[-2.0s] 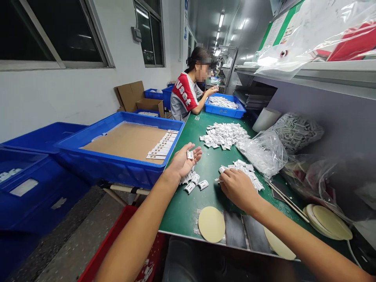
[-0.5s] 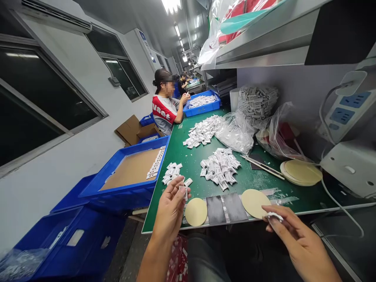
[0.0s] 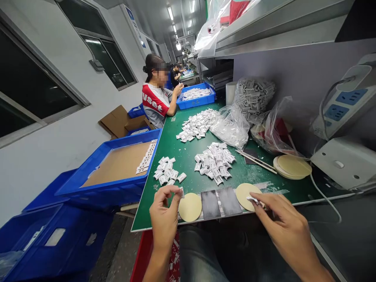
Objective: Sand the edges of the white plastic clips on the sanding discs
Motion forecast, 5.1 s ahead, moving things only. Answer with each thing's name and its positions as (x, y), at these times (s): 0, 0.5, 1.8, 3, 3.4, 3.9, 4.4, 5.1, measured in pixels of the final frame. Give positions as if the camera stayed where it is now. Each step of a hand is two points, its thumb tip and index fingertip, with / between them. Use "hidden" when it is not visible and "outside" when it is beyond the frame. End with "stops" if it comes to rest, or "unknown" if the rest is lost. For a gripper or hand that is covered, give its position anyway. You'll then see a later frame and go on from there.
white plastic clip: (181, 192) (173, 194) (191, 206) (178, 206) (191, 201) (190, 202) (184, 201) (189, 197)
white plastic clip: (254, 201) (249, 195) (251, 199) (255, 194) (246, 191) (246, 192) (252, 193) (246, 188)
left hand: (181, 189)/(180, 190) (173, 191)/(166, 184) (188, 209)/(193, 210) (176, 204)/(177, 204) (188, 206)/(192, 205) (187, 205)/(190, 208) (184, 202)/(188, 199) (189, 205)/(192, 205)
right hand: (257, 203)/(249, 195) (255, 198)/(249, 196) (256, 200)/(251, 198) (256, 194)/(254, 192) (253, 196)/(247, 195) (258, 197)/(248, 197) (254, 194)/(249, 190) (257, 196)/(250, 196)

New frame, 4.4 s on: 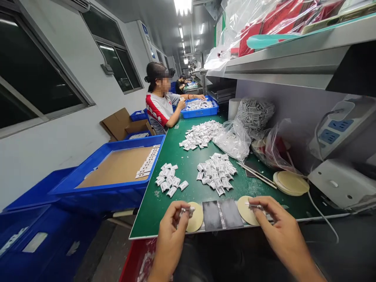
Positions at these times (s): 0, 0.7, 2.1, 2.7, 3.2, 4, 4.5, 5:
white plastic clip: (188, 210) (192, 206) (184, 205) (193, 210) (195, 203) (181, 240) (180, 233) (192, 210)
white plastic clip: (255, 206) (248, 201) (253, 205) (252, 209) (249, 202) (263, 215) (275, 217) (256, 199)
left hand: (189, 210)/(192, 208) (192, 214)/(194, 214) (186, 206)/(185, 204) (191, 212)/(190, 214) (192, 212)/(192, 216) (178, 244)/(180, 243) (179, 235)/(177, 229) (194, 207)/(194, 205)
right hand: (257, 207)/(251, 203) (259, 210)/(252, 210) (260, 209)/(259, 209) (261, 210)/(253, 204) (258, 208)/(256, 213) (273, 220)/(261, 210) (281, 216)/(266, 209) (253, 197)/(250, 196)

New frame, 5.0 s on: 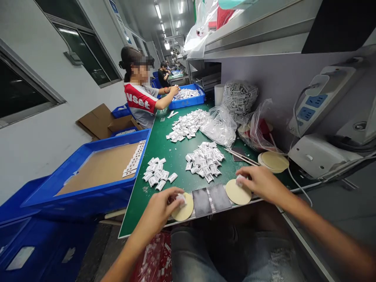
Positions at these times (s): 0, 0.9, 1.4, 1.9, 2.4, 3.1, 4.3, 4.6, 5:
white plastic clip: (180, 200) (174, 190) (171, 185) (174, 192) (177, 198) (177, 169) hidden hidden hidden
white plastic clip: hidden hidden hidden hidden hidden hidden hidden (163, 151) (169, 156)
white plastic clip: (173, 177) (173, 177) (173, 177) (173, 177) (173, 177) hidden (170, 180) (179, 168) (245, 178)
left hand: (182, 196)/(183, 194) (192, 178)/(195, 176) (182, 187)/(181, 185) (180, 182)/(181, 180) (181, 204)/(179, 204) (182, 172)/(183, 170) (166, 159)/(168, 160) (165, 151)/(166, 148) (173, 154)/(173, 149)
right hand: (238, 179)/(235, 179) (222, 175)/(221, 177) (232, 173)/(228, 178) (235, 175)/(233, 179) (239, 186)/(240, 188) (225, 169)/(225, 170) (174, 179)/(167, 180) (179, 171)/(178, 168) (241, 179)/(238, 175)

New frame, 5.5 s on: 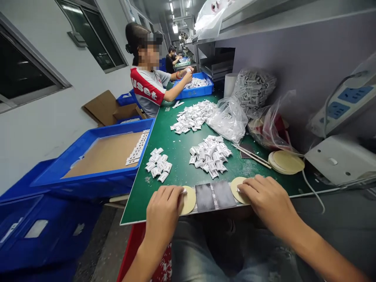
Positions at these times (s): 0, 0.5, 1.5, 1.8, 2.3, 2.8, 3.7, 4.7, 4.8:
white plastic clip: (184, 191) (181, 207) (180, 184) (180, 190) (179, 194) (162, 199) (178, 201) (175, 202) (176, 197)
white plastic clip: (240, 189) (240, 198) (229, 183) (232, 183) (236, 187) (253, 189) (242, 199) (263, 198) (256, 193)
left hand: (180, 197)/(182, 193) (180, 200)/(180, 203) (177, 189)/(176, 189) (177, 197)/(180, 194) (177, 196)/(181, 194) (162, 194)/(162, 187) (178, 198)/(181, 198) (172, 206)/(178, 209) (174, 204)/(176, 201)
right hand: (245, 192)/(242, 194) (244, 190)/(239, 193) (240, 186)/(236, 184) (243, 192)/(237, 190) (246, 191)/(240, 191) (249, 186)/(246, 182) (245, 192)/(243, 196) (261, 197)/(259, 188) (256, 193)/(253, 187)

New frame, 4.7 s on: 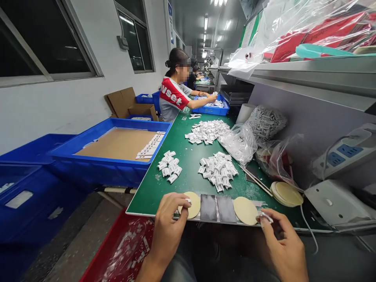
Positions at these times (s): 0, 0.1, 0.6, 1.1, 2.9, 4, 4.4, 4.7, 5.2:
white plastic clip: (187, 201) (187, 198) (188, 198) (191, 209) (190, 218) (185, 203) (187, 191) (211, 198) (190, 199)
white plastic clip: (265, 217) (259, 212) (248, 208) (244, 221) (261, 236) (257, 212) (258, 195) (231, 204) (254, 200)
left hand: (183, 204)/(189, 209) (184, 203)/(187, 201) (186, 200)/(189, 199) (187, 210)/(191, 210) (193, 218)/(187, 221) (191, 204)/(188, 195) (192, 199)/(189, 195) (210, 195)/(207, 190) (194, 195)/(191, 191)
right hand: (262, 217)/(261, 210) (258, 212)/(255, 207) (252, 214)/(247, 209) (252, 221)/(245, 223) (262, 243)/(261, 235) (256, 213)/(251, 207) (252, 200)/(249, 197) (235, 197)/(233, 193) (250, 196)/(250, 193)

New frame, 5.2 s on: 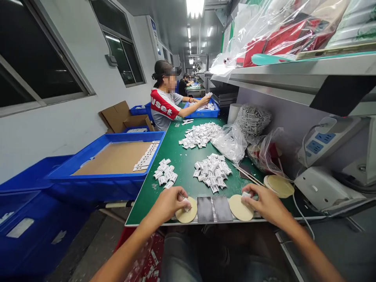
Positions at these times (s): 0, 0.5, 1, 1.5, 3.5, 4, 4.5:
white plastic clip: (186, 203) (204, 162) hidden hidden hidden hidden hidden
white plastic clip: (247, 196) (212, 166) hidden hidden hidden hidden hidden
white plastic clip: hidden hidden hidden (166, 159) (172, 151) (178, 153) (188, 161)
left hand: (189, 199)/(186, 195) (207, 166)/(205, 163) (161, 154)/(158, 149) (168, 158)/(164, 156) (171, 153)/(173, 149) (177, 156)/(177, 147) (190, 164)/(192, 156)
right hand: (242, 193)/(243, 190) (211, 169)/(211, 168) (245, 159)/(242, 158) (248, 182)/(248, 180) (245, 186)/(245, 183) (246, 181)/(248, 181) (243, 179)/(247, 179)

